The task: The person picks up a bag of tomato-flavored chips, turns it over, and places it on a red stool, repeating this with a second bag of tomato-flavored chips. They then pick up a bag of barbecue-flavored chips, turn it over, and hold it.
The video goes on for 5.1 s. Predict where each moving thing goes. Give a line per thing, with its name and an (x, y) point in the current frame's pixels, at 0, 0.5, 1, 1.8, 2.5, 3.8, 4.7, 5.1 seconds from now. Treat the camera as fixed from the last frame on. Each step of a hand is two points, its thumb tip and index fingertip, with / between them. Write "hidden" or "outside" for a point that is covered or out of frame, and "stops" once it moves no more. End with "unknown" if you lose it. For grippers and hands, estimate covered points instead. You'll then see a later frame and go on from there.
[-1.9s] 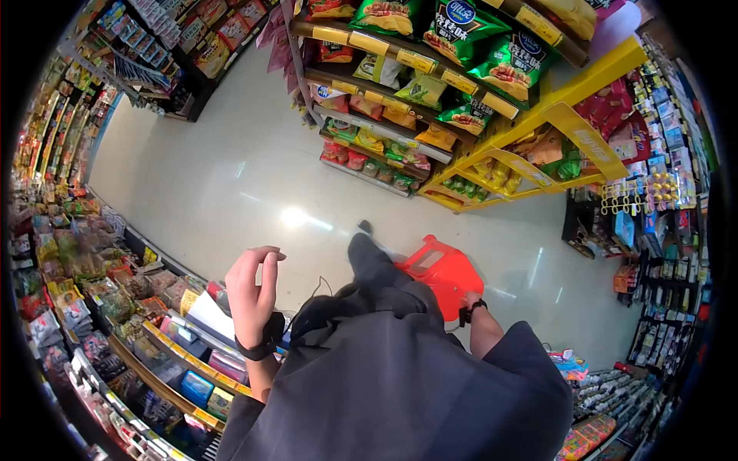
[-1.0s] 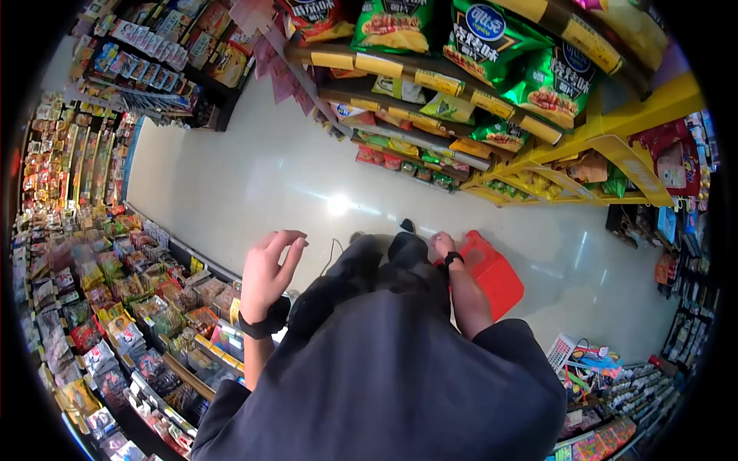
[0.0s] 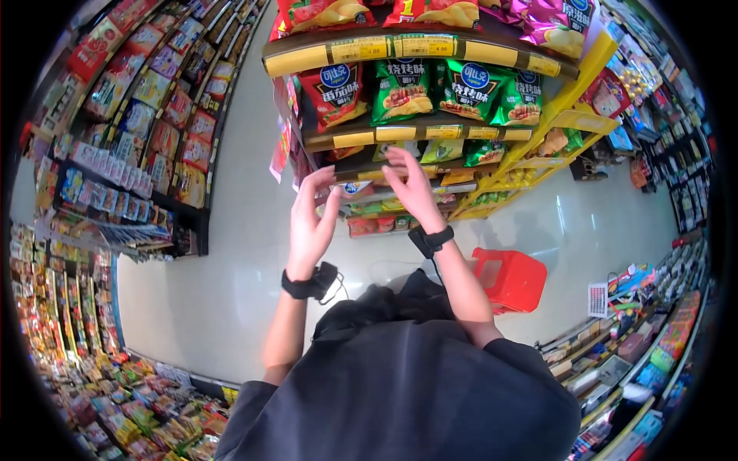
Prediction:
red tomato-flavored chip bag: (337, 92) (337, 93) (322, 97) (311, 100) (333, 132) (415, 222) (512, 237) (565, 234)
left hand: (339, 191)/(332, 174) (344, 114)/(308, 97) (328, 100)/(310, 97) (324, 104)/(310, 97) (335, 138)/(321, 131) (364, 417)/(399, 398) (617, 355)/(654, 324) (648, 333)/(673, 309)
right hand: (386, 170)/(391, 150) (345, 104)/(370, 73) (344, 98)/(363, 75) (350, 96)/(368, 67) (373, 123)/(372, 90) (430, 253)/(460, 201) (547, 275)/(564, 232) (595, 272)/(613, 239)

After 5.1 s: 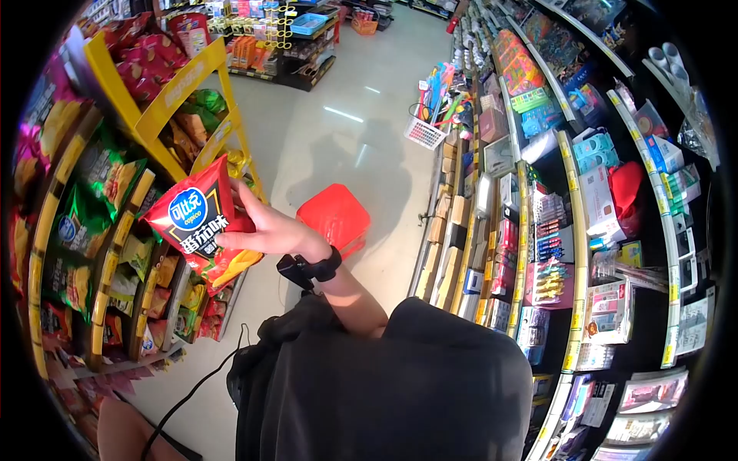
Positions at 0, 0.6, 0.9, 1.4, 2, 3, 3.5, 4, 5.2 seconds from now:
red plastic stool: (336, 219) (336, 219) (336, 219) (336, 219) (336, 219) (336, 219) (336, 219) (329, 245) (318, 229)
red tomato-flavored chip bag: (204, 227) (264, 171) (279, 161) (303, 142) (310, 129) (325, 207) (332, 199) (311, 196) (311, 196)
right hand: (220, 244)/(218, 176) (283, 168)/(294, 124) (294, 162)/(306, 122) (309, 152)/(326, 124) (310, 138)/(333, 133) (325, 209)/(334, 212) (337, 208)/(346, 212) (339, 230)/(349, 237) (326, 254)/(332, 258)

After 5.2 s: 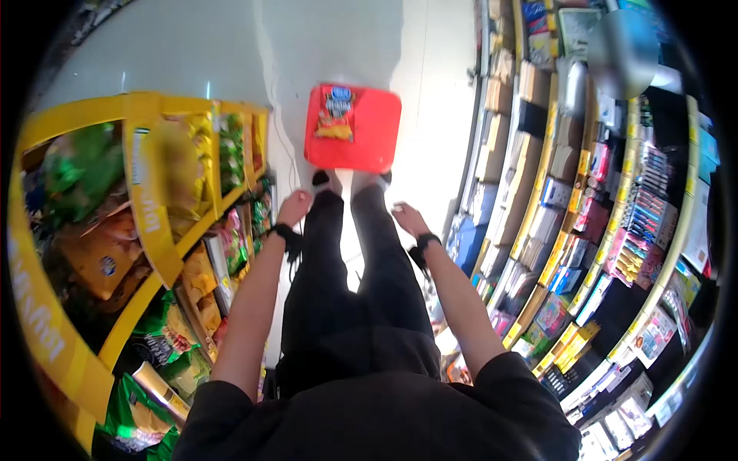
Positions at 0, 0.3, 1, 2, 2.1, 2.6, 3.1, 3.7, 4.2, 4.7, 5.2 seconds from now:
left hand: (309, 194)/(307, 197) (277, 230)/(278, 231) (316, 304)/(312, 298) (351, 360)/(346, 356) (353, 359)/(348, 356) (355, 370)/(353, 365) (375, 388)/(377, 384) (339, 397)/(340, 391) outside outside outside
right hand: (391, 210)/(396, 205) (438, 236)/(439, 233) (453, 243)/(450, 240) (441, 236)/(440, 236) (426, 224)/(425, 222) (391, 294)/(392, 288) (401, 299)/(404, 292) (281, 428)/(271, 421) outside outside outside

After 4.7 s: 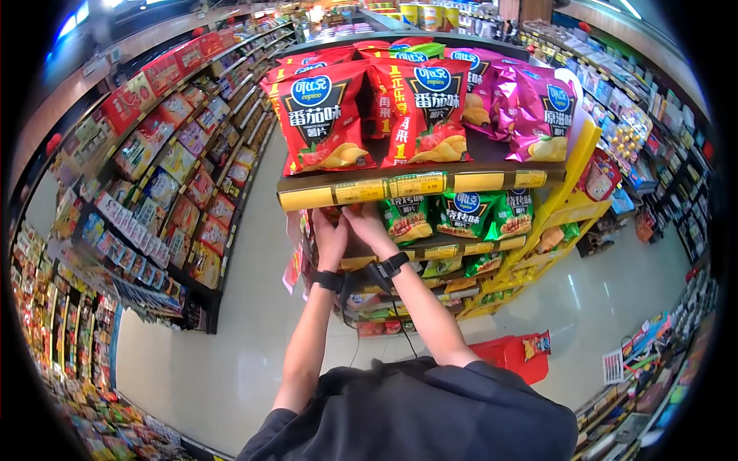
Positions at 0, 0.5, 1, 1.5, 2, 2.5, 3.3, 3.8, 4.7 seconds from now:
red tomato-flavored chip bag: (340, 212) (332, 217) (339, 218) (341, 228) (327, 259) (328, 296) (333, 287) (335, 291) (349, 303)
left hand: (342, 215)/(324, 201) (340, 220)/(322, 205) (339, 233)/(317, 214) (344, 264)/(320, 236) (322, 295)/(309, 264) (313, 327)/(309, 293) (317, 324)/(314, 294) (321, 322)/(315, 291) (329, 334)/(329, 300)
right hand: (345, 209)/(361, 190) (339, 206)/(349, 192) (345, 218)/(355, 200) (351, 232)/(358, 216) (355, 267)/(359, 251) (242, 412)/(230, 382) (364, 404)/(378, 362) (289, 400)/(295, 383) (256, 388)/(273, 392)

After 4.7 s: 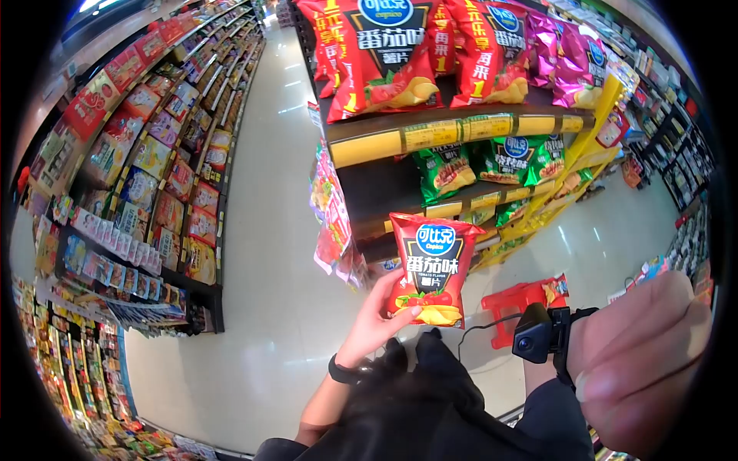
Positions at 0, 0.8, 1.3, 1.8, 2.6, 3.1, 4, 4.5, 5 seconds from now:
red tomato-flavored chip bag: (431, 270) (571, 293) (607, 303) (617, 309) (648, 349) (657, 296) (627, 246) (614, 251) (620, 289)
left hand: (420, 312)/(406, 271) (542, 340)/(539, 293) (580, 348)/(583, 295) (604, 349)/(599, 309) (640, 365)/(649, 328) (651, 302)/(653, 279) (614, 250)/(611, 238) (602, 253)/(596, 250) (614, 282)/(609, 277)
right hand: (649, 386)/(633, 385) (562, 346)/(585, 301) (598, 349)/(615, 308) (607, 354)/(621, 308) (632, 372)/(644, 350) (644, 321)/(653, 310) (622, 265)/(628, 264) (613, 268)/(615, 269) (614, 304)/(614, 309)

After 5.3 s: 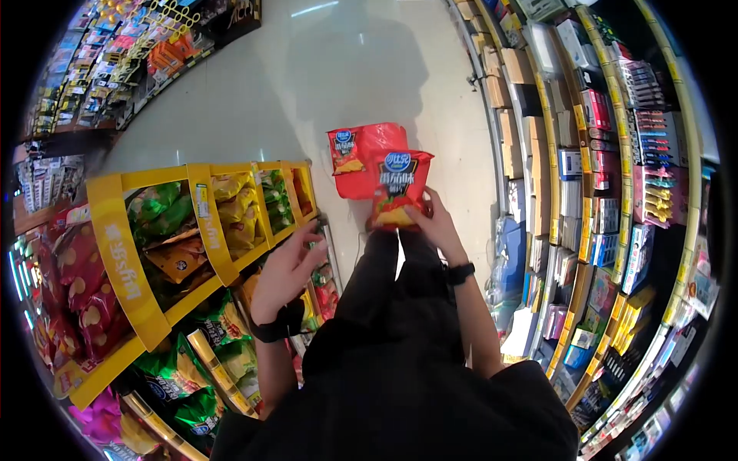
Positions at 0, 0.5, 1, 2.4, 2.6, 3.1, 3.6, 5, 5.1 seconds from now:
red tomato-flavored chip bag: (398, 189) (384, 146) stops
left hand: (324, 248)/(314, 228) (354, 221)/(343, 211) (403, 206)/(393, 197) (412, 217)/(403, 210) (380, 247)/(374, 247) (357, 313)/(361, 315) (362, 332)/(366, 332) (410, 391)/(413, 385) (411, 391)/(414, 386)
right hand: (409, 208)/(421, 189) (390, 159)/(400, 148) (394, 156)/(400, 149) (478, 219)/(477, 221) (466, 212)/(464, 213) (472, 224)/(471, 225) (438, 215)/(438, 214) (403, 307)/(407, 302) (395, 308)/(398, 303)

